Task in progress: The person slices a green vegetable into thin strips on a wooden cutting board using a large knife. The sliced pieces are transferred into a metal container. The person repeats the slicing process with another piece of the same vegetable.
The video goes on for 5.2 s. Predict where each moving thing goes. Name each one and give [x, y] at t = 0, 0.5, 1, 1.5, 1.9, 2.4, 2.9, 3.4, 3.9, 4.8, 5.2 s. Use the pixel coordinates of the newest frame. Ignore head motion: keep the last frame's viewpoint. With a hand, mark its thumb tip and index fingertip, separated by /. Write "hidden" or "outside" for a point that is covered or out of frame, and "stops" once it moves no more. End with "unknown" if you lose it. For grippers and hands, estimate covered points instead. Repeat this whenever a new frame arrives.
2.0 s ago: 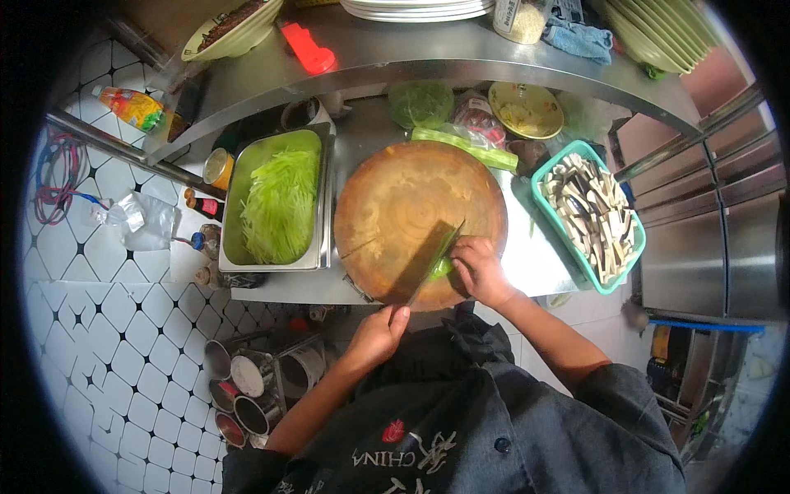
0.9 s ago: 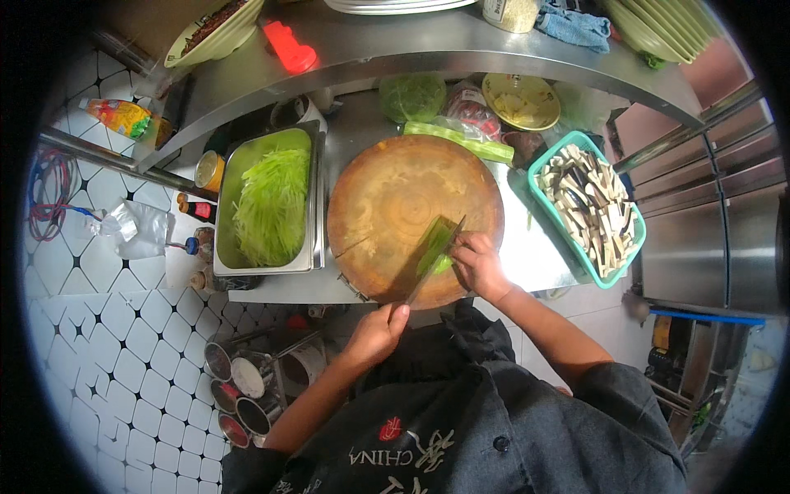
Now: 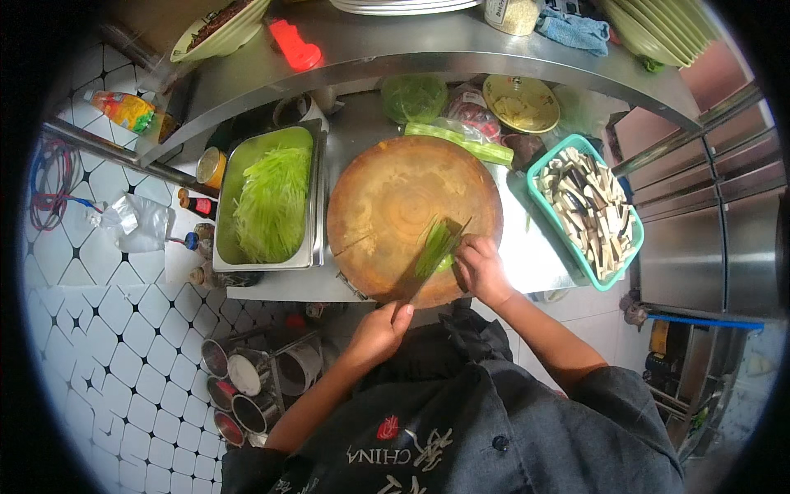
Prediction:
large steel cleaver: [441, 262] [444, 260] [442, 259] [443, 264] [446, 261] [449, 265] [448, 266] [452, 266] [443, 267] [368, 296] [417, 277]
left hand: [409, 307]/[403, 310] [409, 310]/[405, 311] [411, 306]/[404, 313] [412, 307]/[406, 312] [413, 305]/[404, 312] [413, 309]/[408, 306] [412, 309]/[406, 307] [414, 308]/[409, 311] [406, 312]/[400, 307] [338, 342]/[350, 370] [395, 322]/[406, 360]
right hand: [460, 261]/[457, 251] [461, 261]/[456, 251] [460, 260]/[457, 251] [464, 261]/[459, 251] [464, 260]/[463, 250] [470, 262]/[467, 252] [470, 262]/[468, 253] [476, 261]/[473, 251] [475, 257]/[472, 250] [442, 270]/[433, 246] [436, 272]/[434, 240]

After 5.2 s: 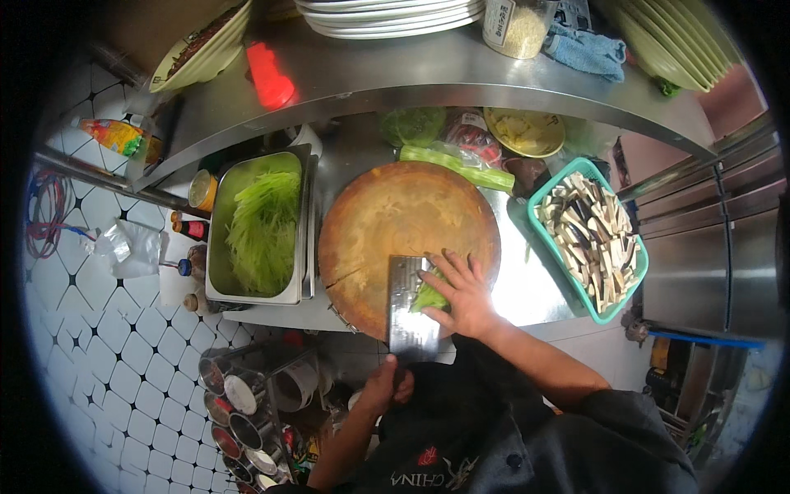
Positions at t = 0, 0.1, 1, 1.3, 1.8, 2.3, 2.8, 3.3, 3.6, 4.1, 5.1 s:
large steel cleaver: [410, 309] [432, 309] [255, 333] [255, 329] [352, 279] [364, 283] [370, 282] [353, 277] stops
peeled green vegetable stalk: [459, 168] [459, 168] [459, 168] [459, 168] [459, 168] [451, 162] [472, 162] [462, 256] [448, 262] [452, 260] [462, 231]
clear plastic wrap: [462, 156] [462, 156] [462, 156] [462, 156] [462, 156] [457, 150] [467, 152] [441, 198] [441, 208] [442, 209] [453, 196]
left hand: [388, 354]/[398, 391] [415, 351]/[420, 388] [255, 398]/[264, 406] [257, 400]/[261, 395] [346, 347]/[335, 342] [351, 349]/[342, 329] [349, 344]/[342, 327] [340, 335]/[334, 327] stops
right hand: [429, 306]/[427, 273] [431, 302]/[435, 271] [264, 158]/[268, 144] [297, 197]/[294, 183] [487, 193]/[485, 174] [490, 187]/[488, 159] [503, 165]/[508, 159] [513, 272]/[507, 256] [493, 280]/[493, 256] [483, 298]/[480, 295] [556, 260]/[544, 249]

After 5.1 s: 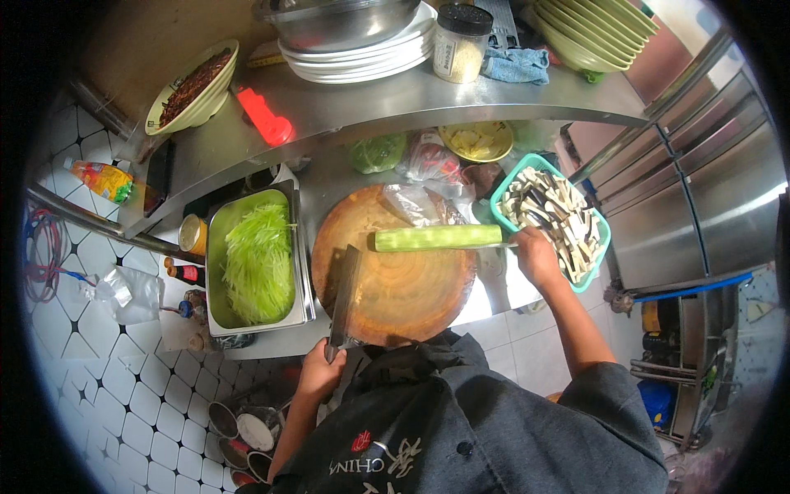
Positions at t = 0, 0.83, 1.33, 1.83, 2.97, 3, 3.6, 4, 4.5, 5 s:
large steel cleaver: [346, 294] [347, 293] [341, 298] [342, 295] [341, 298] [342, 298] [346, 291] [345, 294] [375, 300] [371, 303]
peeled green vegetable stalk: [438, 237] [433, 232] [413, 277] [413, 277] [411, 285] [411, 285] [422, 278] [430, 271] [431, 276] [424, 266]
clear plastic wrap: [426, 207] [423, 203] [432, 219] [432, 219] [444, 177] [446, 176] [441, 180] stops
left hand: [343, 350]/[335, 347] [346, 350]/[339, 345] [343, 351]/[338, 349] [343, 349]/[337, 347] [346, 349]/[339, 348] [347, 349]/[339, 348] [349, 350]/[342, 347] [350, 351]/[342, 347] [359, 363]/[351, 351] [355, 368]/[347, 356]
right hand: [526, 246]/[513, 239] [488, 239]/[484, 223] [454, 313]/[457, 281] [408, 294]/[399, 268] [469, 212]/[470, 209] [467, 209]/[470, 206] [423, 289]/[404, 266] [438, 273]/[414, 260] [431, 293]/[412, 273] [404, 304]/[392, 289]

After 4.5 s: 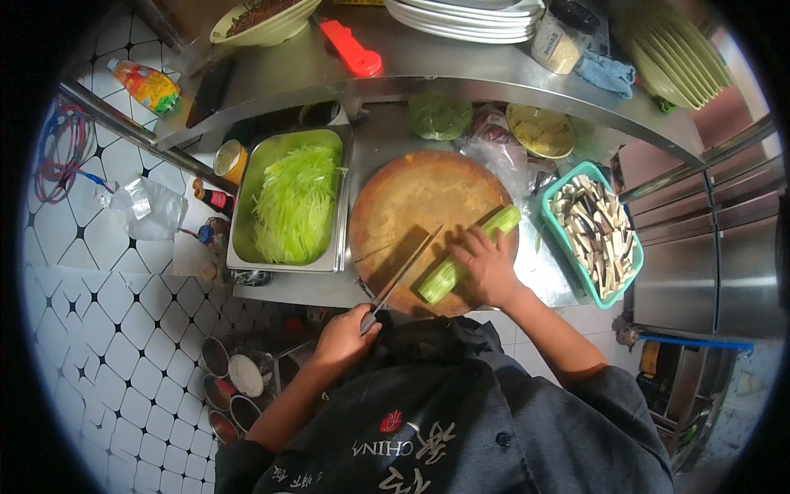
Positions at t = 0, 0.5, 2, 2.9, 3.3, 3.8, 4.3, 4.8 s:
large steel cleaver: [409, 266] [404, 268] [420, 276] [424, 274] [433, 257] [426, 273] [433, 266] [430, 276]
peeled green vegetable stalk: [469, 254] [466, 242] [473, 245] [474, 240] stops
left hand: [378, 326]/[371, 312] [371, 331]/[366, 317] [386, 323]/[383, 313] [387, 322]/[384, 311] [403, 298]/[397, 302] [392, 319]/[388, 320] [402, 311]/[396, 315] [396, 324]/[391, 315]
right hand: [466, 271]/[452, 246] [438, 276]/[430, 258] [435, 283]/[433, 275] [434, 278]/[433, 271] [435, 280]/[433, 271] [433, 278]/[434, 270] [447, 272]/[443, 264] [445, 279]/[445, 273]

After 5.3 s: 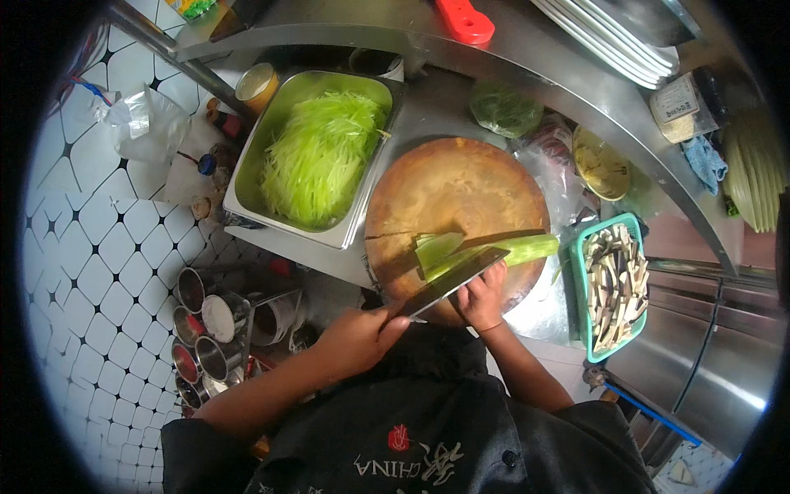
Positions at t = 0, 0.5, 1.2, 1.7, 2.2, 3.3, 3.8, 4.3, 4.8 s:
large steel cleaver: [453, 279] [464, 262] [465, 264] [465, 273] [455, 281] [476, 257] [473, 270] [471, 276] [457, 289]
peeled green vegetable stalk: [506, 252] [511, 253] [514, 254] [518, 250] [511, 253] [522, 248] [523, 251] [519, 248] [514, 250]
left hand: [401, 321]/[395, 316] [421, 299]/[414, 290] [422, 302]/[408, 306] [419, 311]/[408, 310] [405, 327]/[399, 311] [437, 298]/[424, 296] [430, 311]/[422, 304] [424, 320]/[418, 302] [409, 332]/[403, 317]
right hand: [458, 278]/[459, 271] [458, 278]/[460, 272] [459, 279]/[460, 274] [472, 274]/[473, 267] [468, 280]/[472, 275] [471, 274]/[474, 268] [474, 276]/[474, 269] [485, 275]/[487, 268] [486, 275]/[487, 275]

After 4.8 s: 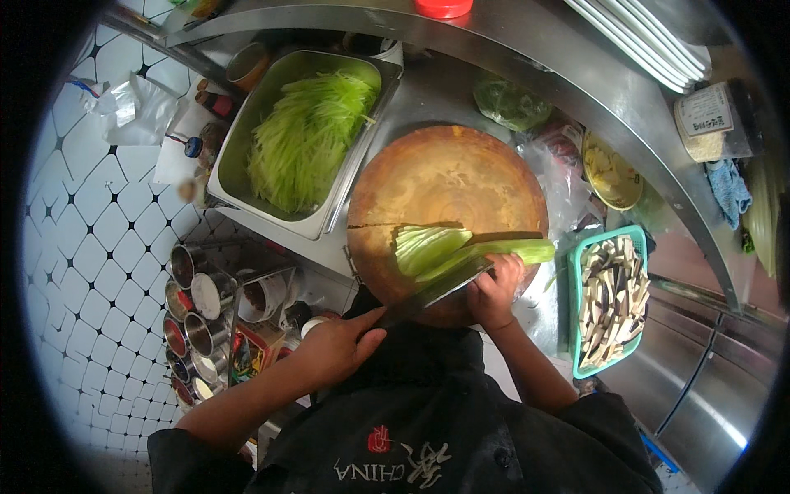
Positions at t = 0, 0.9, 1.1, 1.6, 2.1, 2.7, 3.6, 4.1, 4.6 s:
large steel cleaver: [437, 289] [473, 261] [478, 257] [473, 260] [456, 285] [481, 262] [483, 265] [471, 274] [470, 282]
peeled green vegetable stalk: [505, 252] [522, 252] [526, 249] [524, 251] [513, 250] [531, 249] [536, 248] [523, 248] [518, 248]
left hand: [380, 331]/[379, 312] [421, 301]/[413, 294] [427, 295]/[419, 287] [421, 301]/[413, 293] [399, 331]/[396, 309] [429, 302]/[423, 290] [433, 308]/[428, 295] [420, 316]/[415, 302] [417, 327]/[415, 310]
right hand: [473, 275]/[474, 275] [475, 271]/[475, 266] [475, 268]/[476, 264] [473, 272]/[474, 267] [478, 272]/[482, 269] [478, 269]/[483, 265] [491, 271]/[495, 264] stops

